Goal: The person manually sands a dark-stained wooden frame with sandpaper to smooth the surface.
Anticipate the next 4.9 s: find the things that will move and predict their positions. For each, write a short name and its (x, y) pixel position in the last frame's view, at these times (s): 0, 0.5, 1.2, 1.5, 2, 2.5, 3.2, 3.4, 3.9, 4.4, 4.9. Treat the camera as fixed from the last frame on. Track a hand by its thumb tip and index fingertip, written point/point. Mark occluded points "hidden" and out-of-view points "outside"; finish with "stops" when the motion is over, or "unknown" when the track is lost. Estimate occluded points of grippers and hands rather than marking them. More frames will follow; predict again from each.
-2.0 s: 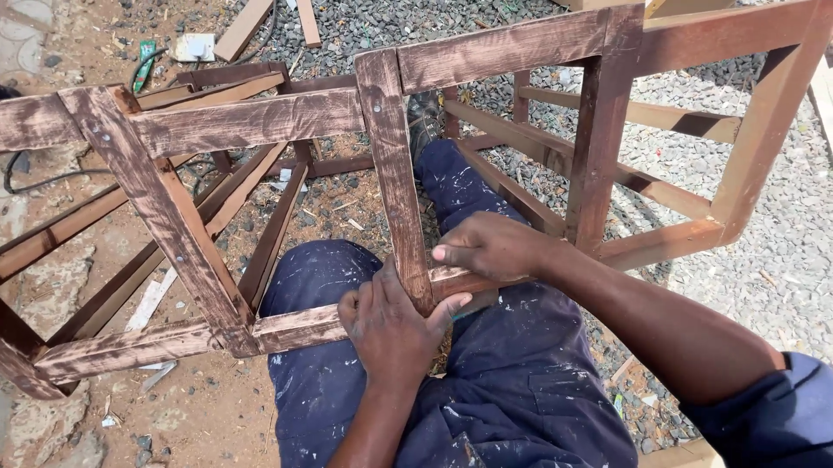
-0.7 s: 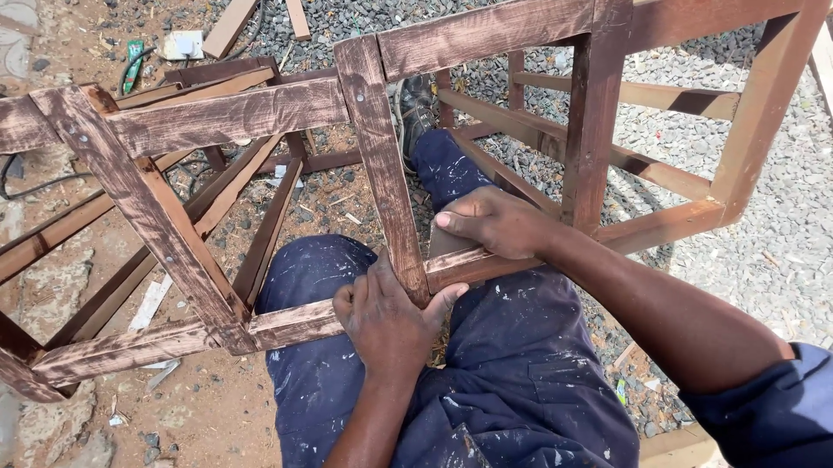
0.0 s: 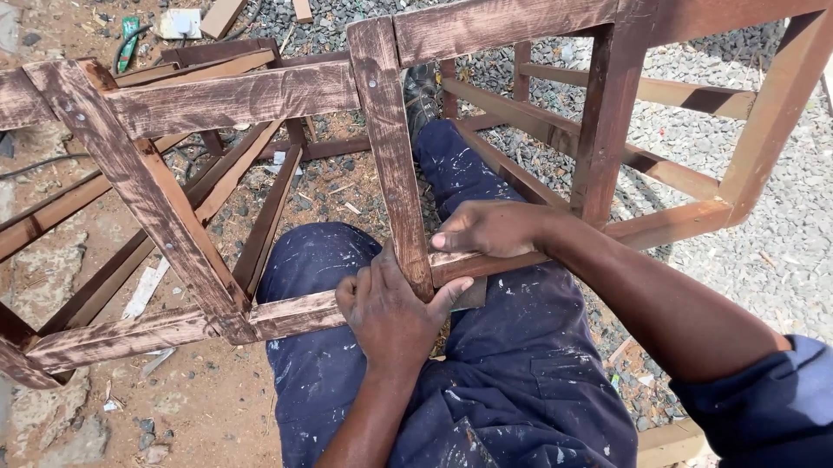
folded sandpaper: (467, 289) (459, 230) (567, 257) (613, 262) (615, 268) (604, 285) (626, 274) (623, 285) (604, 323) (603, 330) (520, 311)
left hand: (473, 284)/(394, 239) (472, 283)/(391, 242) (479, 277)/(471, 252) (551, 245)/(507, 233) (521, 261)/(482, 234) (497, 248)/(501, 240) (535, 261)/(523, 224) (534, 246)/(516, 250) (563, 261)/(498, 254) (549, 264)/(530, 243) (502, 280)/(492, 244)
right hand: (439, 240)/(456, 266) (455, 194)/(465, 237) (647, 253)/(600, 259) (693, 266)/(659, 258) (689, 270)/(674, 258) (653, 284)/(647, 269) (670, 283)/(678, 260) (670, 293)/(674, 271) (642, 328)/(638, 316) (643, 340)/(619, 296) (548, 314)/(522, 283)

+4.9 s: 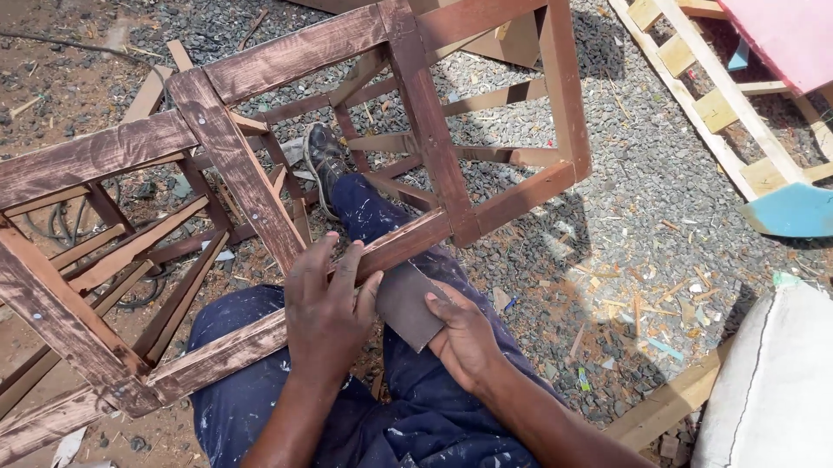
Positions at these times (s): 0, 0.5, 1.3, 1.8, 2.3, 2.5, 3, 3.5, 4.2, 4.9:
folded sandpaper: (410, 303) (369, 264) (353, 246) (361, 237) (379, 264) (365, 273) (383, 257) (416, 236) (365, 270) (370, 270)
left hand: (375, 275)/(354, 245) (347, 258)/(266, 245) (348, 262)/(272, 257) (341, 263)/(270, 260) (351, 262)/(275, 261) (350, 260)/(277, 262) (357, 280)/(280, 261) (351, 278)/(285, 265) stops
right hand: (429, 297)/(411, 280) (382, 294)/(380, 243) (371, 293)/(364, 250) (380, 280)/(378, 241) (399, 291)/(391, 242) (384, 305)/(374, 256) (392, 282)/(388, 239) (428, 265)/(425, 224) (384, 305)/(375, 261) (408, 296)/(395, 266)

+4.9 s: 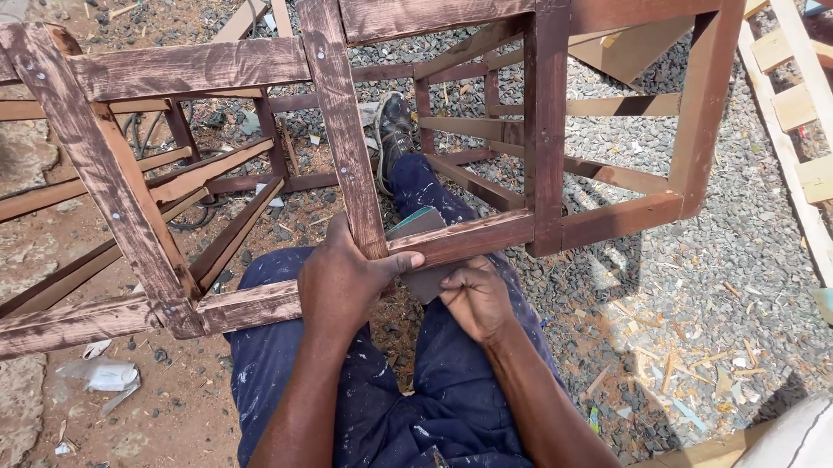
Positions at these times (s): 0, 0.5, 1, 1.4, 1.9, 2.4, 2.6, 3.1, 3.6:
dark-stained wooden frame: (344, 127) (348, 134) (346, 136) (350, 134) (357, 150) (352, 151) (345, 146) (347, 152) (341, 142)
folded sandpaper: (424, 255) (432, 249) (483, 218) (435, 248) (477, 215) (477, 250) (467, 232) (463, 230) (484, 260)
left hand: (425, 258)/(354, 231) (427, 259)/(359, 233) (426, 260)/(359, 234) (429, 258)/(357, 222) (495, 245)/(475, 202) (511, 238)/(506, 229) (488, 247)/(465, 240) (491, 254)/(485, 235) (494, 244)/(477, 233)
right hand: (457, 291)/(451, 257) (449, 283)/(450, 235) (493, 265)/(499, 223) (460, 283)/(456, 243) (502, 238)/(502, 219) (484, 244)/(486, 219) (483, 244)/(480, 219) (484, 248)/(485, 221) (497, 257)/(502, 229)

